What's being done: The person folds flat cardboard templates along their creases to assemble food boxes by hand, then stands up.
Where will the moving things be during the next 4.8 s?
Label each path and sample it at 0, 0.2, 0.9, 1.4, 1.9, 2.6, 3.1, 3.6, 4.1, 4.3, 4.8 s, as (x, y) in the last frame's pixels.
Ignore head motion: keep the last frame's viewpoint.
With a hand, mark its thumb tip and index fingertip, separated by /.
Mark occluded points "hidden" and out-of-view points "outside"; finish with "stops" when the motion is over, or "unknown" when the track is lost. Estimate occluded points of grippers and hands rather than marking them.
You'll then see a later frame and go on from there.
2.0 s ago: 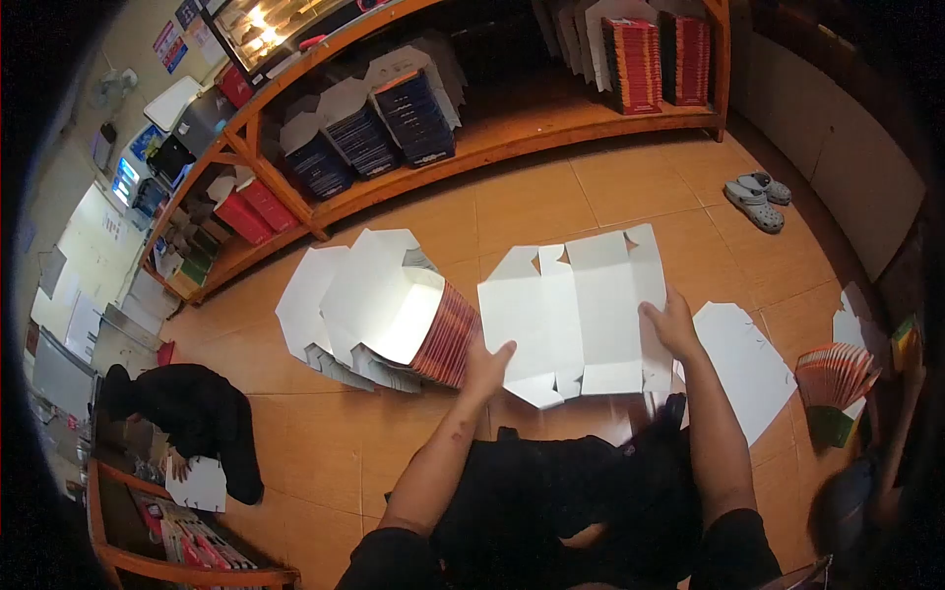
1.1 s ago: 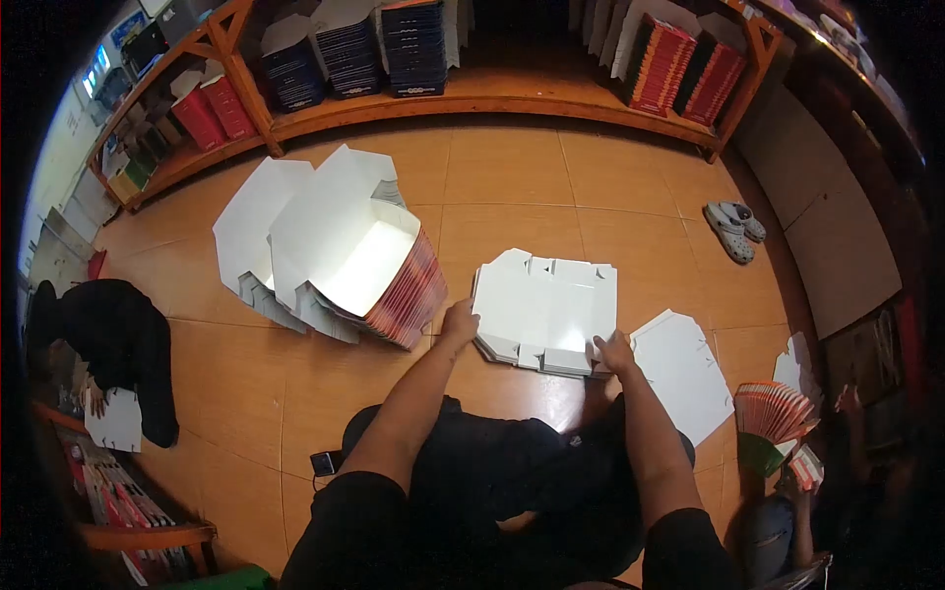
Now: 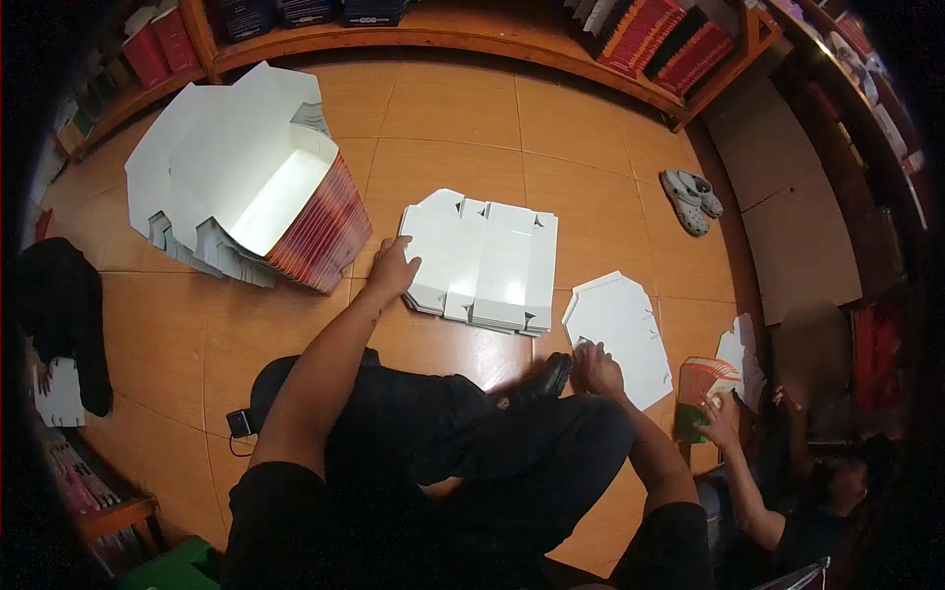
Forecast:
white and red cardboard box template: (617, 336) (617, 336) (606, 341) (595, 352) (648, 319) (521, 173) (490, 239) (487, 237) (483, 255) (488, 258) (495, 279)
left hand: (416, 262)/(406, 239) (422, 261)/(413, 239) (435, 259)/(430, 239) (440, 255)/(437, 235) (459, 257)/(458, 238) (398, 205)/(406, 188) (417, 234)/(413, 218) (416, 230)/(419, 211) (448, 275)/(443, 238) (461, 287)/(454, 252) (428, 267)/(427, 238)
right hand: (581, 362)/(593, 349) (582, 365)/(593, 351) (615, 311)/(639, 275) (612, 312)/(623, 298) (705, 283)/(713, 283) (641, 237)/(663, 216) (565, 270)/(572, 250) (577, 264)/(577, 237) (545, 263)/(559, 238) (588, 267)/(554, 239) (572, 264)/(523, 260)

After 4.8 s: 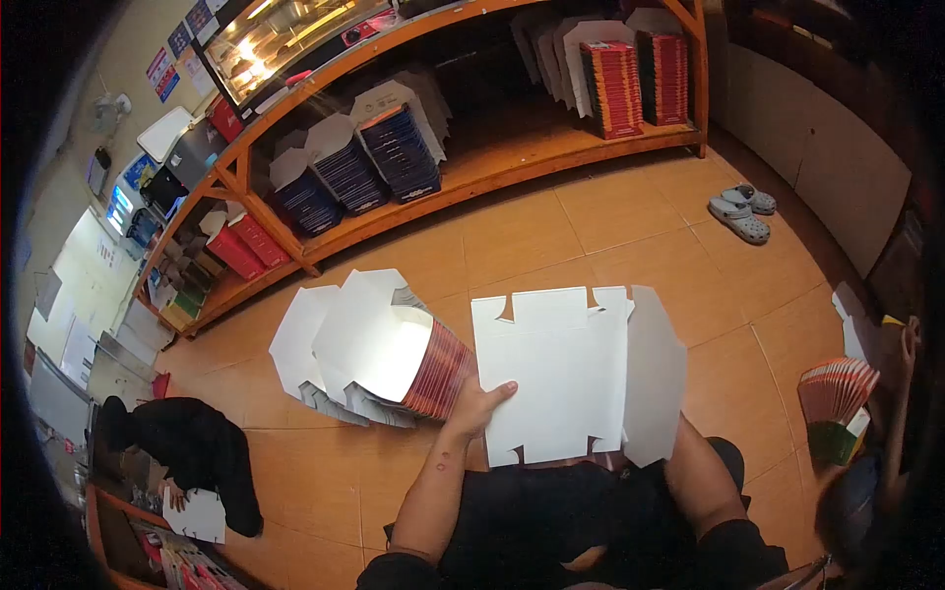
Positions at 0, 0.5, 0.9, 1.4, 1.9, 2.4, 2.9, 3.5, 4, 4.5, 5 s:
white and red cardboard box template: (573, 375) (571, 381) (568, 379) (533, 414) (540, 337) (558, 341) (542, 383) (544, 389) (540, 387) (526, 337) (525, 322)
left hand: (515, 381)/(511, 361) (553, 401)/(547, 386) (537, 386)/(532, 372) (537, 391)/(532, 378) (483, 357)/(477, 349) (510, 363)/(501, 360) (477, 384)/(472, 360) (479, 389)/(473, 358) (470, 383)/(465, 353) (387, 352)/(407, 332) (492, 360)/(491, 347)
right hand: (632, 339)/(595, 351) (627, 346)/(600, 348) (615, 339)/(586, 353) (583, 376)/(559, 359) (618, 336)/(613, 315) (618, 334)/(622, 315) (621, 349)/(610, 327) (625, 358)/(609, 347) (610, 359)/(599, 342) (626, 339)/(620, 318) (619, 337)/(621, 313)

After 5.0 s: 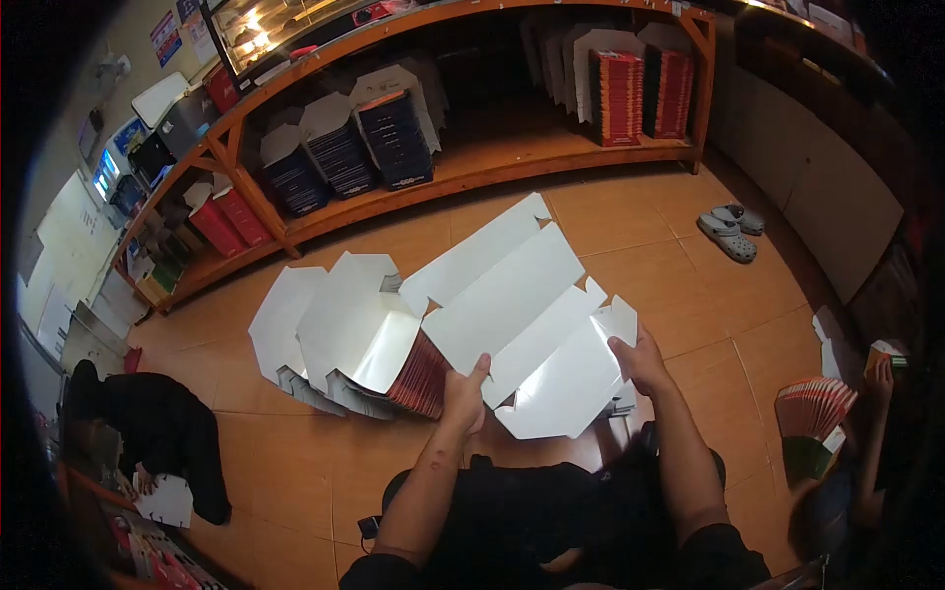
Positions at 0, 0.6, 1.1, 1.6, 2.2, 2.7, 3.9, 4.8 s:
white and red cardboard box template: (520, 319) (502, 321) (515, 331) (518, 327) (514, 342) (514, 345) (541, 337) (554, 370)
left hand: (486, 355)/(483, 342) (462, 348)/(462, 340) (458, 349)/(457, 341) (463, 351)/(462, 343) (465, 352)/(461, 345) (465, 352)/(460, 345) (504, 363)/(497, 358) (500, 377)/(491, 357)
right hand: (612, 340)/(614, 317) (599, 349)/(593, 326) (599, 350)/(603, 338) (619, 349)/(592, 341) (561, 383)/(571, 379) (594, 360)/(594, 356) (611, 345)/(611, 348) (622, 344)/(615, 325)

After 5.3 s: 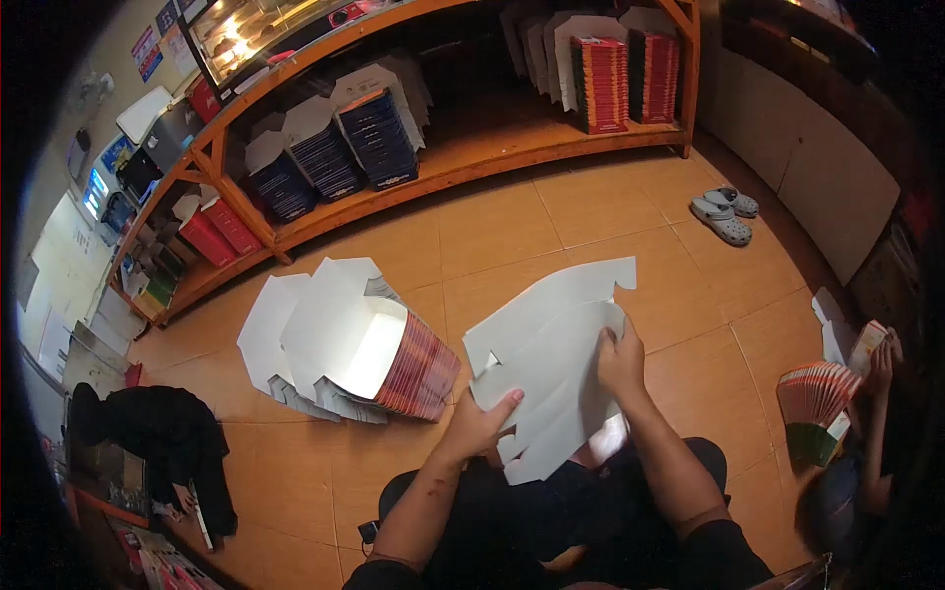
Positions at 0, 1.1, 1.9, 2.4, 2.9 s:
white and red cardboard box template: (549, 366) (521, 384) (520, 392) (531, 409) (561, 384)
left hand: (522, 394)/(514, 378) (465, 373)/(462, 354) (463, 377)/(461, 353) (487, 389)/(481, 369) (523, 409)/(518, 391)
right hand: (607, 329)/(609, 316) (626, 330)/(593, 327) (617, 322)/(598, 321) (595, 332)/(603, 333) (624, 314)/(625, 312)

